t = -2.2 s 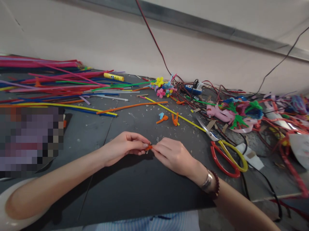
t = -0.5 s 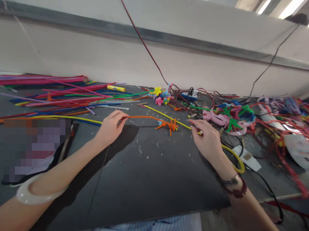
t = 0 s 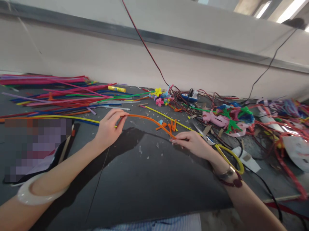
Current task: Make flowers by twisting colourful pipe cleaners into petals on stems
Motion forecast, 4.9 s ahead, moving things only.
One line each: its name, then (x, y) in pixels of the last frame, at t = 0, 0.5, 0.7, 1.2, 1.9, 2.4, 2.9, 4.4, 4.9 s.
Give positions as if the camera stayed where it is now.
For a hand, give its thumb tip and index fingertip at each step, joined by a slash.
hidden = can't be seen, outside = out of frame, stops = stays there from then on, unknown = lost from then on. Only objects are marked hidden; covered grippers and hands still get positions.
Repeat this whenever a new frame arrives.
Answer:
long orange pipe cleaner: (144, 117) (124, 133) (119, 136) (126, 140) (116, 158) (152, 150) (131, 158) (114, 153) (115, 153)
left hand: (125, 118)/(129, 115) (143, 144)/(152, 144) (146, 144)/(152, 142) (141, 146)/(149, 144) (154, 149)/(152, 154) (155, 153)/(153, 156) (154, 151)/(152, 158) (151, 150)/(151, 154) (150, 148)/(151, 149)
right hand: (175, 139)/(172, 142) (156, 148)/(149, 152) (157, 149)/(150, 150) (159, 156)/(158, 158) (156, 151)/(149, 148) (156, 154)/(155, 154) (159, 151)/(152, 144) (154, 148)/(153, 149) (154, 146)/(152, 150)

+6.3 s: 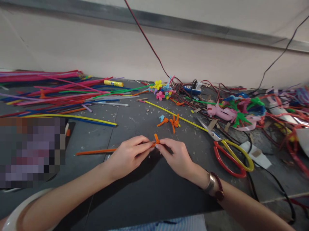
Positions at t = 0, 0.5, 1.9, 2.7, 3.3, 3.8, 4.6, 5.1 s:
long orange pipe cleaner: (115, 151) (113, 149) (121, 152) (140, 187) (177, 179) (184, 181) (181, 173) (187, 183)
left hand: (151, 150)/(157, 147) (150, 150)/(153, 151) (151, 151)/(152, 147) (151, 163)/(154, 151) (153, 156)/(149, 154) (150, 153)/(145, 153) (150, 152)/(150, 150) (150, 152)/(151, 149)
right hand: (157, 146)/(156, 150) (157, 151)/(163, 161) (158, 146)/(155, 151) (160, 153)/(155, 152) (151, 153)/(149, 158) (150, 159)/(148, 158) (153, 157)/(152, 157) (156, 154)/(153, 158)

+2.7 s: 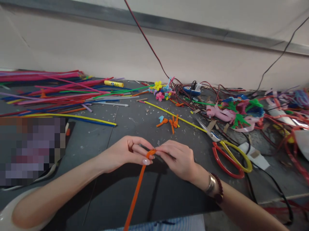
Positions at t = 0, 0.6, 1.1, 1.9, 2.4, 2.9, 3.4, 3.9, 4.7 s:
long orange pipe cleaner: (138, 186) (175, 179) (182, 181) (180, 173) (185, 183) (185, 178) (161, 156) (188, 178) (189, 178)
left hand: (150, 163)/(153, 151) (151, 155)/(148, 154) (149, 153)/(144, 153) (149, 152)/(149, 150) (149, 152)/(150, 149) (151, 153)/(150, 152) (150, 151)/(150, 149) (149, 153)/(154, 142) (152, 153)/(152, 156)
right hand: (158, 153)/(154, 152) (150, 153)/(147, 158) (149, 159)/(147, 158) (151, 157)/(151, 156) (155, 154)/(152, 158) (150, 158)/(153, 160) (153, 159)/(152, 158) (154, 151)/(158, 155) (153, 157)/(158, 159)

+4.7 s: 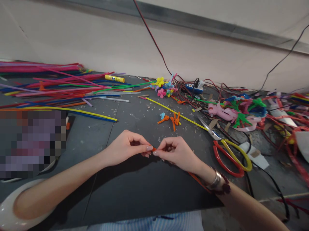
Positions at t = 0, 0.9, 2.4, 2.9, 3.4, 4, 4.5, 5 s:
long orange pipe cleaner: (191, 175) (194, 178) (154, 171) (143, 165) (140, 161) (139, 161) (131, 159) (119, 130)
red and yellow scissors: (219, 144) (219, 144) (220, 145) (234, 150) (193, 176) (192, 174) (200, 166) (210, 160)
left hand: (153, 149)/(153, 153) (151, 145)/(153, 140) (155, 146)/(152, 153) (155, 143)/(152, 149) (157, 144)/(152, 151) (157, 146)/(152, 153) (149, 141)/(148, 147) (137, 131)/(142, 124)
right hand: (154, 153)/(159, 156) (159, 148)/(159, 153) (225, 155)/(229, 153) (238, 173)/(231, 171) (198, 199)/(202, 200) (194, 189)/(200, 198) (195, 171)/(205, 186) unknown

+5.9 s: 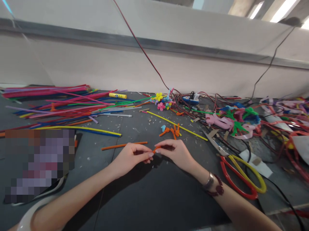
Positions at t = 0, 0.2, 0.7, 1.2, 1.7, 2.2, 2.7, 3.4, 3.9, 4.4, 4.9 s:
orange pipe cleaner petal: (154, 151) (155, 153) (157, 155) (157, 150) (151, 144) (149, 143) (146, 142) (149, 144) (152, 145) (154, 148) (153, 150)
orange pipe cleaner petal: (165, 132) (165, 132) (165, 132) (165, 133) (166, 133) (163, 132) (150, 140) (155, 143) (158, 146) (160, 147) (157, 150)
left hand: (154, 154)/(155, 157) (155, 155)/(156, 158) (156, 158)/(157, 163) (156, 157)/(158, 157) (152, 151)/(153, 149) (152, 150)/(152, 149) (153, 149)/(154, 149) (153, 151)/(153, 154) (154, 152)/(155, 153) (156, 156)/(158, 158) (155, 157)/(157, 158)
right hand: (157, 151)/(155, 148) (157, 152)/(156, 153) (157, 150)/(159, 157) (168, 137)/(162, 135) (165, 139)/(166, 142) (168, 136)/(167, 138) (156, 149)/(154, 147) (155, 151)/(156, 149) (152, 156)/(155, 154) (159, 149)/(161, 149) (157, 151)/(159, 153)

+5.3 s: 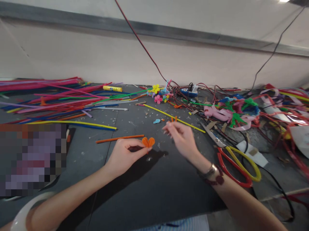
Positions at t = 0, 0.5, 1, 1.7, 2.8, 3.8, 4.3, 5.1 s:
orange pipe cleaner petal: (168, 128) (167, 128) (150, 137) (150, 139) (150, 140) (148, 138) (147, 137) (145, 133)
orange pipe cleaner petal: (145, 142) (139, 136) (139, 138) (143, 138) (145, 142) (140, 138) (139, 136) (137, 134)
orange pipe cleaner petal: (151, 142) (144, 136) (145, 137) (148, 137) (149, 139) (146, 135) (145, 133) (141, 130)
orange pipe cleaner petal: (176, 119) (176, 119) (176, 119) (176, 119) (176, 119) (173, 120) (174, 116) (150, 141)
left hand: (150, 149)/(149, 152) (146, 143)/(143, 147) (148, 144)/(147, 149) (148, 146)/(148, 147) (148, 148)/(149, 149) (146, 146)/(145, 147) (145, 144)/(144, 146) (143, 140)/(142, 140)
right hand: (165, 129)/(163, 135) (169, 130)/(171, 133) (149, 146)/(149, 146) (154, 143)/(153, 139) (153, 147)/(156, 146) (175, 124)/(173, 124) (179, 120)/(177, 120) (161, 144)/(156, 138)

